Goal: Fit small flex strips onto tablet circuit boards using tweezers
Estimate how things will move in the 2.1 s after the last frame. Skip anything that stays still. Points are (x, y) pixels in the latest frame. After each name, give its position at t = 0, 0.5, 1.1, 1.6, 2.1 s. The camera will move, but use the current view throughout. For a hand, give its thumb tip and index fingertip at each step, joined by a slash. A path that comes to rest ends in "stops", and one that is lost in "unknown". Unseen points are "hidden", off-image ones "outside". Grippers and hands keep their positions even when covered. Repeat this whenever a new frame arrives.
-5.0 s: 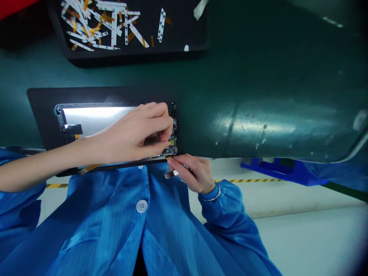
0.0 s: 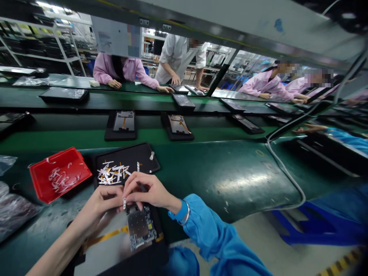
metal tweezers: hidden (147, 187) (150, 179) (145, 186) (145, 194)
small white flex strip: (125, 203) (129, 190) (136, 186) (131, 196) (132, 198)
left hand: (129, 201)/(122, 211) (113, 196)/(110, 208) (114, 188)/(113, 187) (131, 197)/(127, 204) (124, 193)/(127, 193)
right hand: (126, 202)/(126, 199) (135, 192)/(133, 194) (138, 186)/(137, 188) (132, 194)/(133, 195) (137, 195)/(135, 199)

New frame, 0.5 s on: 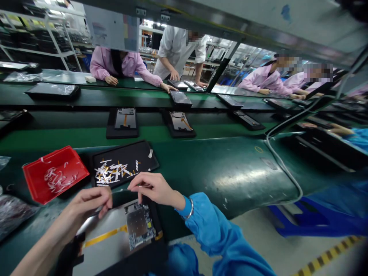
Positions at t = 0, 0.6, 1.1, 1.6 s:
metal tweezers: (145, 186) (149, 178) (143, 185) (144, 192)
small white flex strip: (127, 190) (135, 184) (129, 195) (131, 197)
left hand: (110, 196)/(107, 208) (111, 188)/(111, 186) (129, 196)/(125, 203) (122, 192)/(125, 192)
right hand: (132, 192)/(131, 194) (136, 185)/(136, 186) (130, 193)/(131, 194) (135, 194)/(133, 198)

